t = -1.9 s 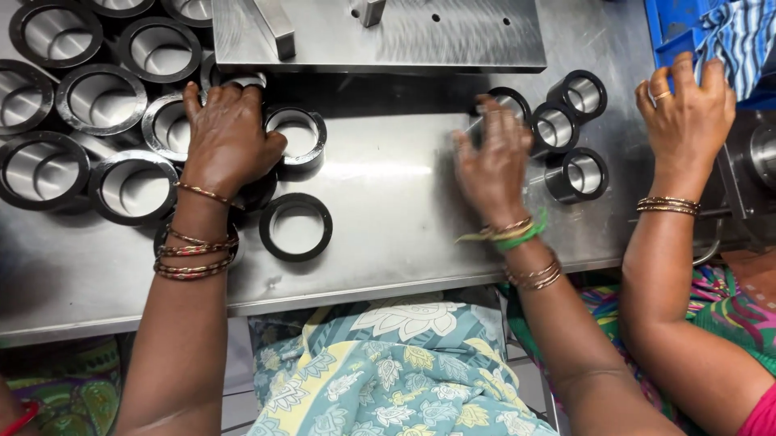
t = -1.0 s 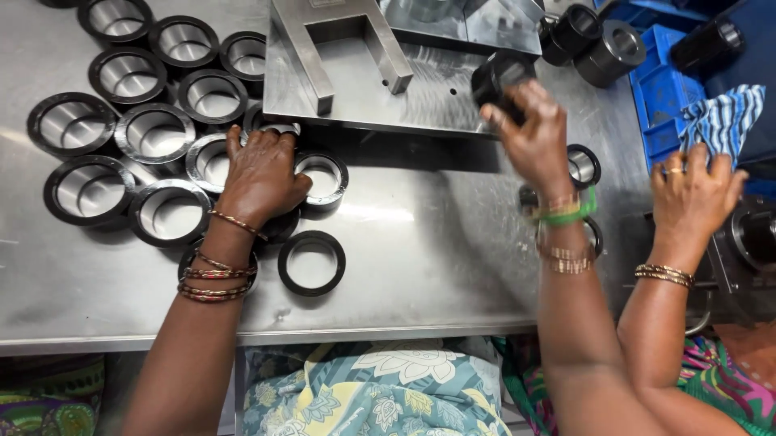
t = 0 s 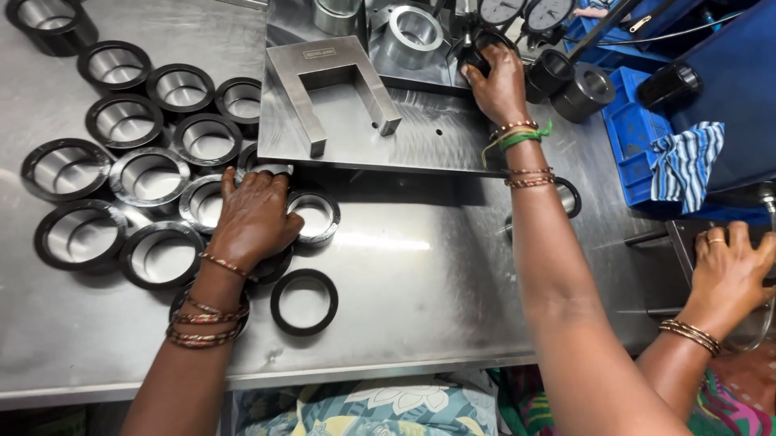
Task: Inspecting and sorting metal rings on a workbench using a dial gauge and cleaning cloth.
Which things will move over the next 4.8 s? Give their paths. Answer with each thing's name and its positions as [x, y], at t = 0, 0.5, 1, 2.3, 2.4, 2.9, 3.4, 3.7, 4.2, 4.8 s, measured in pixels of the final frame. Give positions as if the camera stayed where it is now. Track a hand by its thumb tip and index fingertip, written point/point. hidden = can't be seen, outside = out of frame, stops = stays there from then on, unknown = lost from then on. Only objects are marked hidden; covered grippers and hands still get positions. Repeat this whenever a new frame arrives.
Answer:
black metal ring with shiny rim: [485, 55] [399, 146] [362, 112] [349, 259] stops
black metal ring: [532, 229] [532, 229] [532, 229] [532, 229] [527, 232] [504, 243] [488, 203] [479, 91] [485, 52] [435, 122]
right hand: [465, 70]/[482, 51] [387, 194]/[394, 169] [338, 159]/[352, 134] [441, 236]/[448, 214] [491, 201]/[517, 183] [470, 261]/[491, 242] [472, 221]/[480, 207] [459, 110]/[480, 92] [469, 67]/[486, 49] [424, 144]/[444, 123]

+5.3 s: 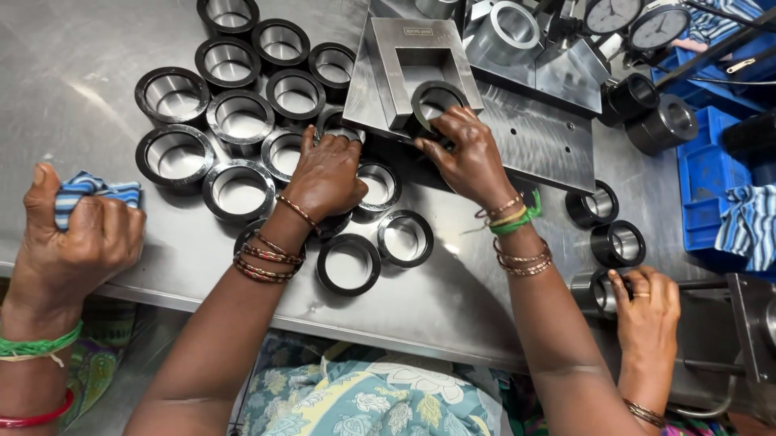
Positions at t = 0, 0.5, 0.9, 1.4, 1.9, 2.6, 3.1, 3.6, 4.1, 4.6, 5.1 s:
black metal ring with shiny rim: [405, 239] [405, 239] [405, 239] [390, 228] [359, 192] [334, 175] [334, 190] stops
black metal ring: [436, 107] [432, 96] [456, 195] [420, 197] [395, 148] [377, 147] stops
black metal ring: [597, 293] [597, 293] [597, 293] [597, 293] [597, 293] [597, 293] [597, 293] [555, 287] [558, 263] [598, 98] [604, 71]
black metal ring: [348, 264] [348, 264] [348, 264] [347, 262] [319, 238] [295, 212] [265, 224] [282, 228] stops
black metal ring: [268, 247] [268, 247] [268, 247] [270, 240] [241, 219] [224, 198] [183, 220] [206, 214] stops
black metal ring with shiny rim: [326, 216] [326, 216] [326, 216] [321, 201] [298, 176] [283, 161] [252, 173] [272, 168] stops
black metal ring with shiny rim: [375, 187] [375, 187] [375, 187] [373, 183] [343, 145] [327, 133] stops
left hand: [353, 182]/[352, 148] [353, 184]/[352, 150] [351, 188]/[351, 152] [382, 289]/[362, 212] [351, 250]/[325, 180] [203, 223]/[182, 250] [303, 236]/[267, 175] [389, 266]/[364, 203] [496, 237]/[486, 217] [497, 224]/[492, 216] [494, 226]/[490, 216]
right hand: [416, 146]/[429, 127] [408, 135]/[424, 119] [439, 217]/[455, 202] [366, 212]/[391, 182] [329, 174]/[355, 160] [314, 164]/[336, 142] [513, 239]/[532, 221] [527, 306]/[557, 293] [571, 285]/[569, 276] [579, 111]/[606, 95] [577, 81]/[593, 70]

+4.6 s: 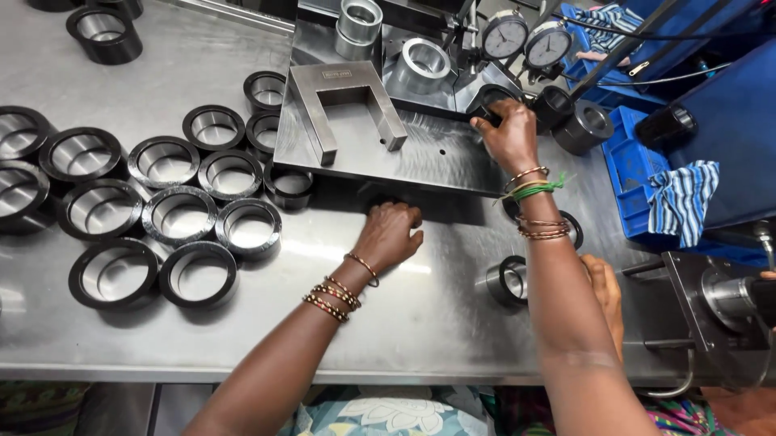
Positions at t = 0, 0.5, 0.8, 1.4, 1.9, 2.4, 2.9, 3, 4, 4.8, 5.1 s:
black metal ring: [491, 105] [492, 81] [482, 93] [367, 153] [325, 115] [350, 123] [364, 159] [353, 200] [282, 226] stops
black metal ring: [509, 281] [509, 281] [509, 281] [509, 281] [509, 281] [509, 281] [485, 277] [457, 278] [504, 67] [488, 45] [456, 104]
left hand: [419, 236]/[414, 229] [417, 238]/[412, 229] [415, 239]/[409, 230] [410, 242]/[406, 224] [403, 243]/[399, 219] [396, 179]/[379, 169] [395, 180]/[373, 173] [385, 218]/[361, 216] [318, 281]/[291, 242] [316, 276]/[288, 244] [314, 267]/[293, 241]
right hand: [472, 120]/[493, 102] [467, 94]/[480, 82] [459, 105]/[476, 93] [355, 190]/[366, 169] [315, 160]/[321, 137] [479, 252]/[497, 232] [486, 285]/[501, 268] [558, 269]/[545, 244] [478, 82]/[496, 71] [464, 62]/[478, 51] [441, 121]/[455, 106]

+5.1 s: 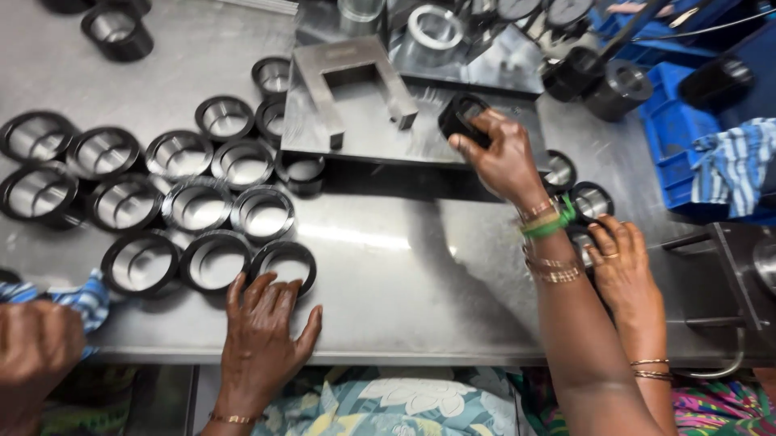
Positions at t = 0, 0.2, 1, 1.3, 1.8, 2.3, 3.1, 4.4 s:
black metal ring: [283, 269] [286, 270] [297, 279] stops
black metal ring: [464, 119] [403, 147] [363, 116] [365, 114] [378, 156] [375, 246] [351, 223] [346, 227]
black metal ring: [583, 248] [583, 248] [583, 248] [583, 248] [589, 249] [588, 253] [540, 66] [436, 139]
left hand: [317, 310]/[295, 282] [319, 312]/[300, 286] [375, 222]/[352, 196] [418, 127]/[380, 103] [412, 173]/[376, 181] [403, 269]/[374, 272] [375, 252]/[358, 244] [371, 255]/[354, 241]
right hand: [449, 138]/[466, 116] [392, 187]/[400, 157] [356, 154]/[358, 122] [395, 211]/[393, 171] [553, 259]/[574, 249] [553, 264]/[570, 256] [514, 84]/[533, 65] [421, 175]/[435, 155]

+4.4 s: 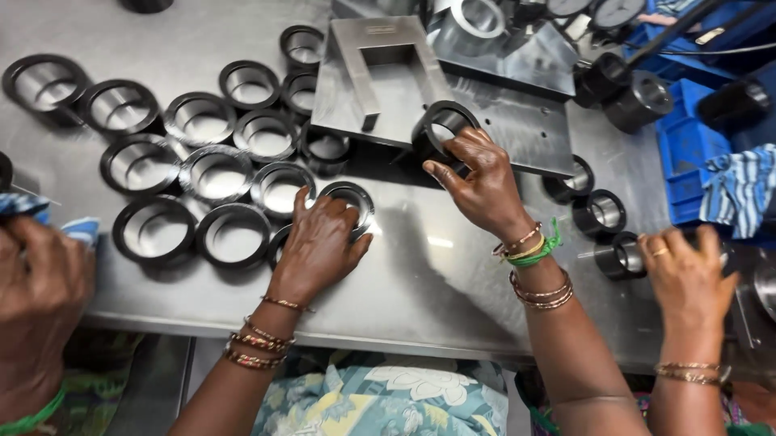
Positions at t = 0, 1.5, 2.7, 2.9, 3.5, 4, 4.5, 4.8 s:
black metal ring: [444, 131] [390, 179] [383, 173] stops
black metal ring: [622, 256] [622, 256] [578, 182] [565, 101] [550, 44] [533, 70] [434, 128] [405, 89]
right hand: [426, 165]/[441, 147] [384, 206]/[385, 188] [562, 202]/[568, 197] [541, 118]/[564, 108] [519, 52]/[538, 41] [502, 88]/[525, 77] [412, 165]/[425, 150] [388, 129]/[396, 102]

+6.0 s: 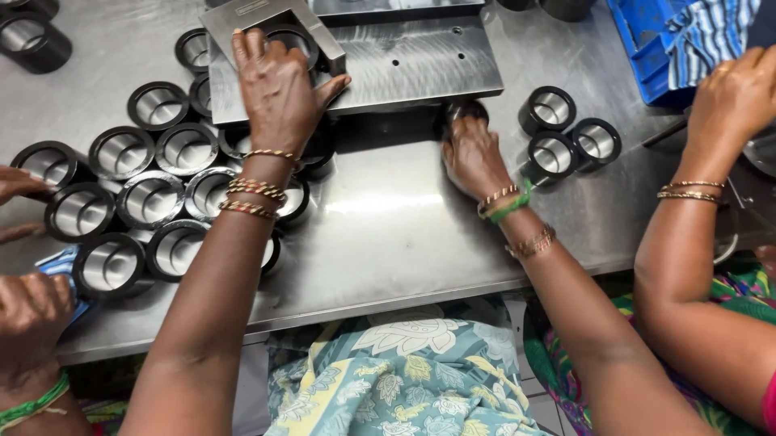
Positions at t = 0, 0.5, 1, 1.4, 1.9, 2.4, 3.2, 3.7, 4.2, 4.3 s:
black metal ring: [289, 48] [355, 139] [315, 240] [320, 229] [314, 227] [315, 220] [312, 241] stops
black metal ring: [462, 119] [430, 165] [421, 144] outside outside [400, 12] [279, 16] [274, 71] [350, 160] [370, 192]
black metal ring: [549, 156] [549, 156] [549, 156] [549, 156] [549, 156] [549, 156] [549, 156] [549, 156] [542, 178] [523, 189]
left hand: [349, 81]/[298, 78] [395, 163]/[367, 167] [348, 266]/[324, 268] [344, 261]/[326, 252] [336, 258]/[313, 243] [333, 248]/[310, 241] [331, 226]/[310, 223] [350, 100]/[291, 64] [366, 163]/[338, 176] [382, 192]/[355, 206]
right hand: [446, 146]/[456, 131] [421, 192]/[428, 176] [426, 177]/[428, 154] [448, 26]/[468, 7] outside [409, 57]/[425, 36] [301, 85]/[305, 64] [380, 177]/[384, 139] [502, 204]/[517, 186] [485, 216]/[496, 197]

